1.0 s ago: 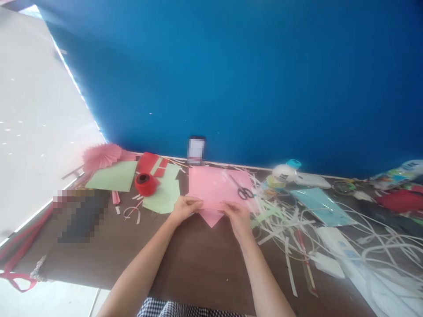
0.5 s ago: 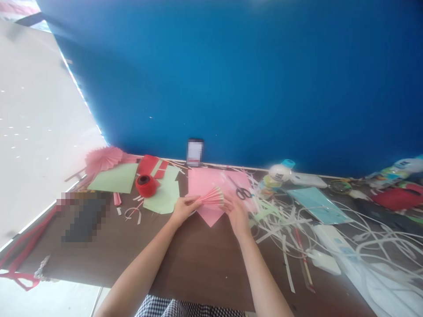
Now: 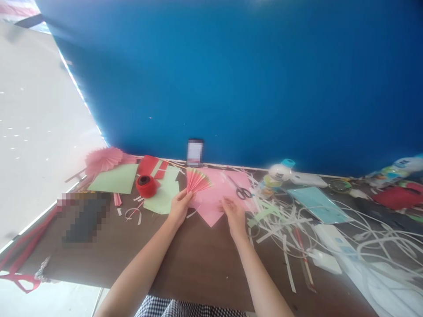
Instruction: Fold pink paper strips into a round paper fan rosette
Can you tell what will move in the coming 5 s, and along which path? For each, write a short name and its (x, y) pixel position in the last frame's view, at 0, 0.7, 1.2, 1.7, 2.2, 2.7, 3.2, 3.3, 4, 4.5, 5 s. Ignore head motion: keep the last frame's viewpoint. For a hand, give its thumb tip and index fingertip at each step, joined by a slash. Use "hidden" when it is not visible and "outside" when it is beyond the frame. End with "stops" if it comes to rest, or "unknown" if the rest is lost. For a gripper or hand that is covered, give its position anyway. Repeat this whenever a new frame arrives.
pleated pink paper fan: (196, 183) (205, 201) (199, 201) (203, 209) (204, 211) (196, 204) (197, 202) (198, 201) (202, 196) (201, 201) (194, 197)
left hand: (192, 192)/(191, 188) (204, 206)/(202, 199) (196, 197)/(197, 195) unknown
right hand: (222, 200)/(223, 197) (210, 206)/(213, 196) (208, 213)/(208, 206) (214, 205)/(210, 203) (207, 211)/(205, 213) (210, 214)/(207, 210) (215, 212)/(211, 208) (215, 211)/(212, 207) (246, 214)/(245, 216) (230, 196)/(227, 193) (226, 201)/(224, 196)

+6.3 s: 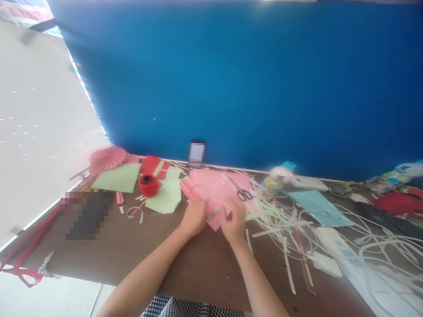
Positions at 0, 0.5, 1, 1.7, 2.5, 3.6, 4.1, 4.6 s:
pleated pink paper fan: (195, 196) (195, 197) (195, 195) (199, 200) (202, 201) (199, 206) stops
red thread spool: (148, 185) (148, 185) (148, 185) (148, 185) (148, 185) (195, 199) (196, 201) (183, 199)
curled white paper strip: (198, 187) (202, 187) (221, 191) hidden hidden hidden hidden hidden
left hand: (204, 210)/(209, 202) (205, 213)/(212, 205) (199, 207)/(211, 200) (178, 207)/(184, 206) (192, 200)/(193, 202) (190, 195)/(193, 187) (196, 204)/(196, 192) (188, 199)/(187, 190)
right hand: (224, 206)/(224, 199) (217, 208)/(212, 203) (217, 209)/(217, 213) (234, 203)/(232, 203) (217, 206)/(214, 203) (205, 212)/(208, 197) (215, 201)/(207, 201) (209, 209)/(205, 216)

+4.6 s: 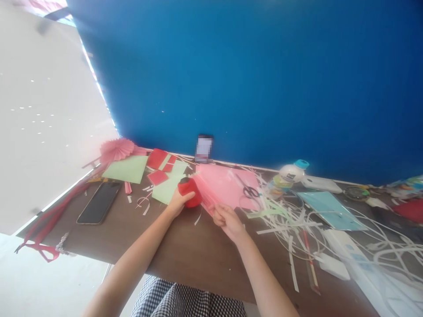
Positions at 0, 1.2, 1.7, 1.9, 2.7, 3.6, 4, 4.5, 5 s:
pleated pink paper fan: (206, 193) (206, 193) (206, 193) (206, 193) (206, 193) (206, 193) (206, 193) (205, 197) (220, 187)
red thread spool: (189, 192) (184, 191) (180, 186) (180, 182) (192, 175) (170, 167) (144, 175) stops
black-handled scissors: (248, 189) (245, 188) (250, 184) (252, 182) (208, 194) (222, 195) (249, 200) (253, 200) (253, 200)
left hand: (194, 192)/(194, 183) (192, 191)/(187, 181) (189, 193)/(183, 179) (187, 191)/(183, 176) (192, 186)/(195, 169) (178, 176)/(171, 160) (155, 177)/(132, 166) (201, 207)/(200, 206) (201, 200)/(205, 197)
right hand: (215, 203)/(210, 210) (251, 189)/(253, 192) unknown

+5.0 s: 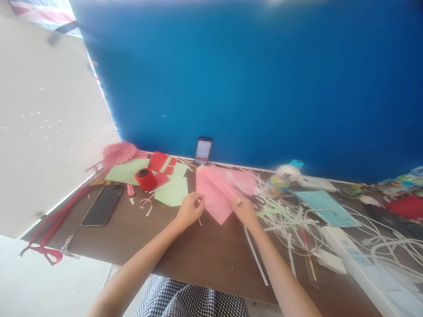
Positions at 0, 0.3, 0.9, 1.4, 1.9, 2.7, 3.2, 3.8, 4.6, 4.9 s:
pleated pink paper fan: (221, 186) (204, 186) (209, 184) (209, 179) (206, 191) (197, 189) (203, 191) (210, 195) (218, 189) (219, 189)
left hand: (203, 201)/(207, 198) (207, 188)/(208, 183) (207, 191)/(210, 189) (210, 194)/(214, 189) (207, 192)/(210, 191) (199, 187)/(196, 185) (201, 191)/(201, 188) (207, 201)/(211, 189) (214, 202)/(215, 207) (215, 206)/(217, 206)
right hand: (231, 200)/(227, 195) (215, 204)/(217, 188) (218, 198)/(215, 189) (213, 201)/(208, 192) (218, 202)/(213, 191) (211, 204)/(209, 202) (218, 199)/(217, 202) (238, 192)/(239, 187) (226, 198)/(223, 189) (223, 198)/(228, 188)

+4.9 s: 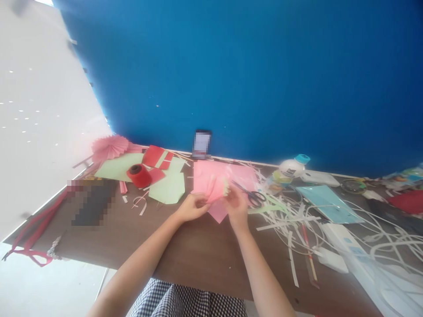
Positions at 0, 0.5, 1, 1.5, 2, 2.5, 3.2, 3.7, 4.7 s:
pleated pink paper fan: (216, 191) (216, 191) (216, 193) (215, 195) (214, 198) (214, 194) (214, 197) (213, 193) (203, 193)
left hand: (212, 204)/(215, 204) (211, 204)/(216, 203) (215, 204)/(214, 210) (209, 197)/(214, 194) (212, 206)/(221, 203) (213, 206)/(212, 191) (210, 202)/(212, 197) (203, 192)/(202, 188) (198, 185)/(201, 184)
right hand: (221, 196)/(226, 185) (219, 200)/(224, 184) (219, 201)/(225, 190) (222, 199)/(223, 194) (216, 199)/(219, 194) (220, 195)/(225, 190) (222, 198)/(226, 190) (225, 199)/(231, 195) (218, 200)/(217, 192)

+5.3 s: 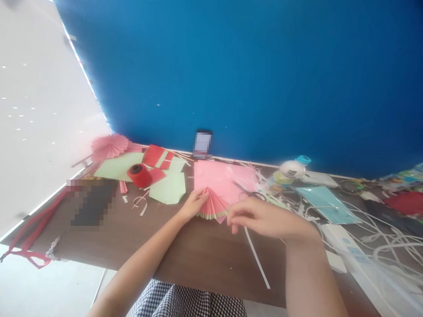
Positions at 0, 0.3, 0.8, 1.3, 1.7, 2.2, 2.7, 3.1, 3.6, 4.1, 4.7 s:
pleated pink paper fan: (211, 204) (215, 210) (213, 206) (214, 206) (215, 205) (216, 209) (209, 203) (203, 208) (197, 220) (196, 219) (203, 218)
left hand: (209, 192)/(214, 193) (212, 195)/(217, 193) (210, 194)/(213, 196) (211, 195)/(211, 198) (209, 192)/(206, 202) (211, 195)/(206, 204) (203, 188)/(210, 196) stops
right hand: (232, 219)/(232, 229) (209, 191)/(209, 198) (222, 184)/(224, 193) (228, 180)/(233, 192) (229, 197)/(238, 207) (219, 200)/(222, 208) (216, 194)/(210, 194) (219, 203)/(210, 198) (215, 212)/(207, 209) (210, 210)/(205, 206) (212, 205)/(208, 205)

